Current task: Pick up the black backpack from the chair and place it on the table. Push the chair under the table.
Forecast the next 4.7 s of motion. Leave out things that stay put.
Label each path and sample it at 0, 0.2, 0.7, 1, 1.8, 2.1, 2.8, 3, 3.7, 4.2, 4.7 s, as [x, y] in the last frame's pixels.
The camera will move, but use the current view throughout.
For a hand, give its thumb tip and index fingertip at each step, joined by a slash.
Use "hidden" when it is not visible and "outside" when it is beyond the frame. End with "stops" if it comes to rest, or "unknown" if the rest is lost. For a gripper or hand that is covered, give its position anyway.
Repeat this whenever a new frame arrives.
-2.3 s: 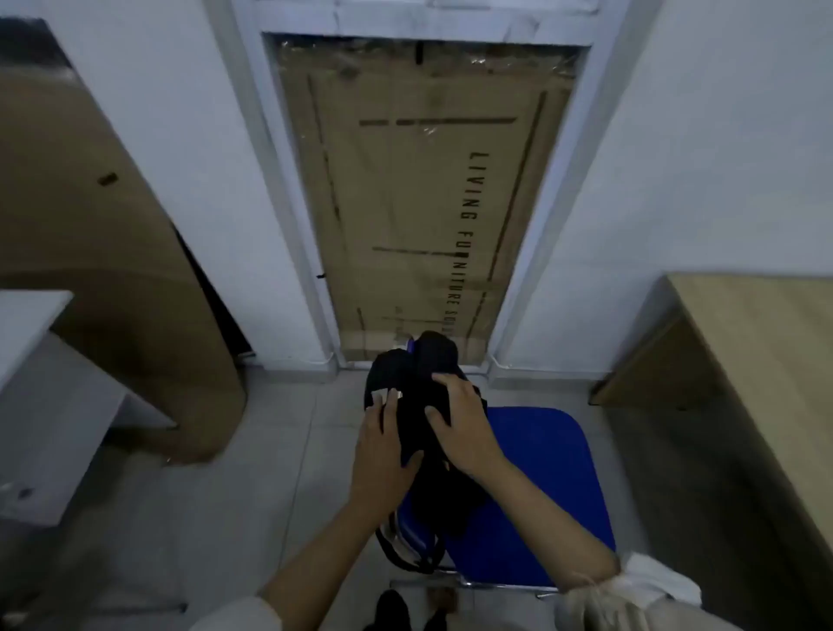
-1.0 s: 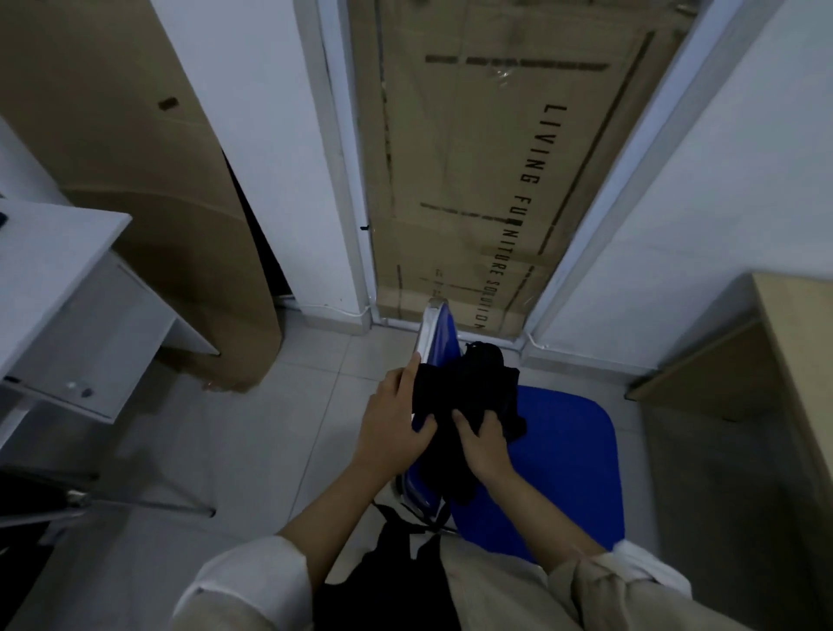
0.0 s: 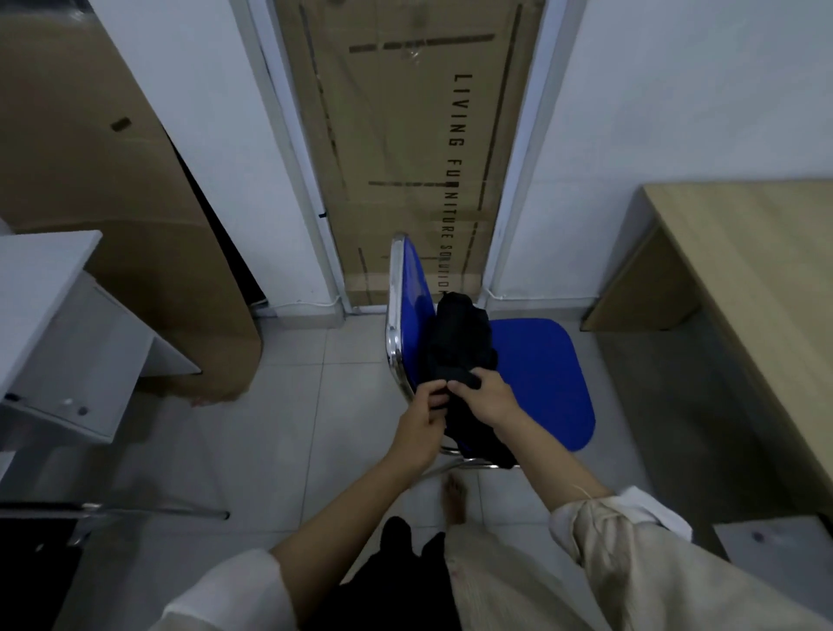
black backpack: [462, 371] [476, 407] [581, 498] [668, 555] outside outside outside outside outside outside outside
left hand: [437, 415]/[443, 385] [439, 430]/[436, 395] [542, 542]/[501, 433] [667, 575]/[629, 460] outside outside outside outside outside outside outside
right hand: [446, 380]/[455, 384] [476, 384]/[482, 394] [654, 376]/[640, 407] [815, 388]/[785, 441] outside outside outside outside outside outside outside

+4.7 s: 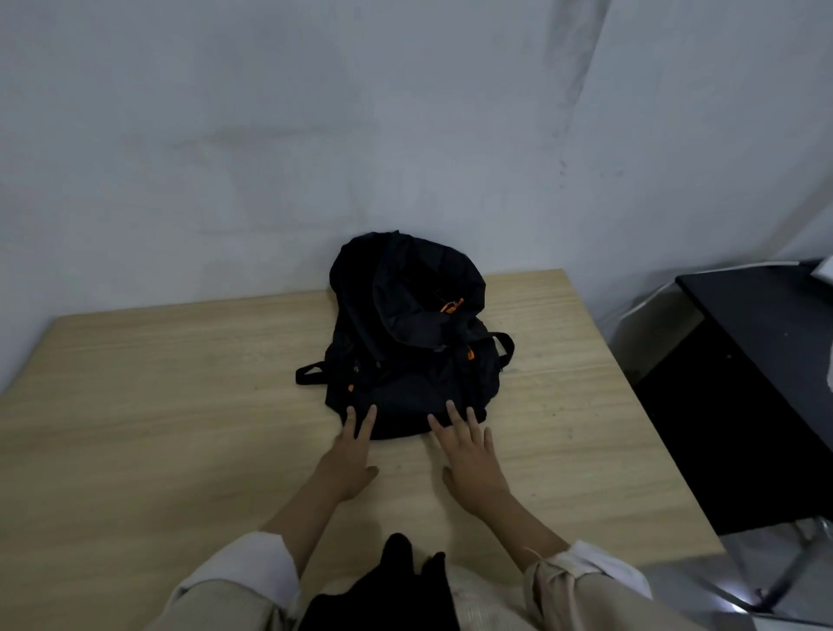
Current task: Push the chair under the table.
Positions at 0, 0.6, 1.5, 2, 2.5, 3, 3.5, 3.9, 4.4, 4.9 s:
left hand: [377, 465]/[371, 401] [452, 567]/[432, 512] outside outside outside unknown
right hand: [450, 462]/[433, 411] [551, 559]/[530, 500] outside outside outside unknown

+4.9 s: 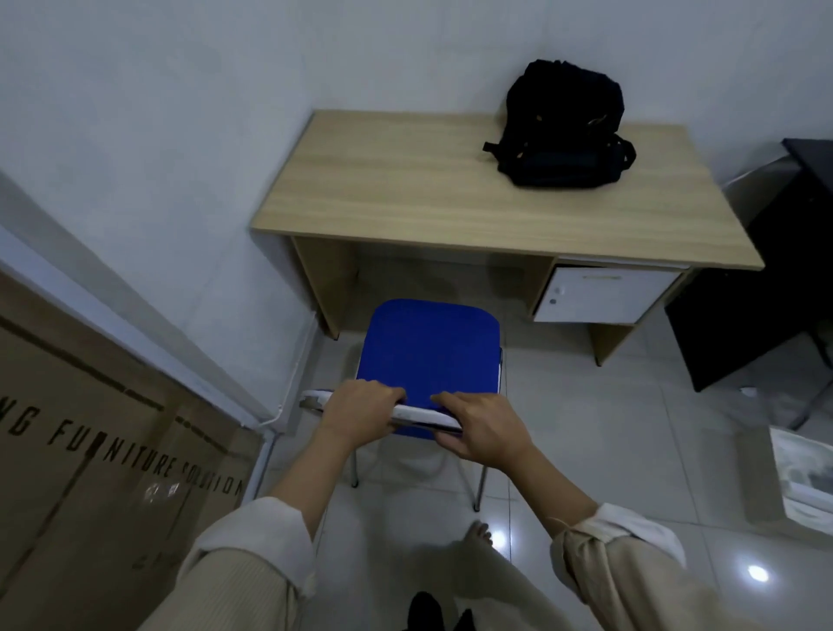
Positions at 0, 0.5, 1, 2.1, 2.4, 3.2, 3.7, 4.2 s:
blue chair with metal frame: [427, 367] [435, 318] [439, 309] [459, 300] [465, 298] [460, 300] [452, 300] [452, 299]
left hand: [402, 416]/[400, 399] [423, 320]/[420, 309] [447, 283]/[427, 279] [460, 201]/[449, 217] [463, 200]/[451, 212] [455, 203]/[455, 202] [449, 204]/[445, 209] [448, 206]/[440, 214]
right hand: [431, 426]/[432, 398] [454, 324]/[458, 313] [447, 280]/[466, 275] [471, 209]/[487, 212] [476, 208]/[492, 212] [493, 196]/[492, 213] [489, 207]/[487, 217] [489, 206]/[489, 214]

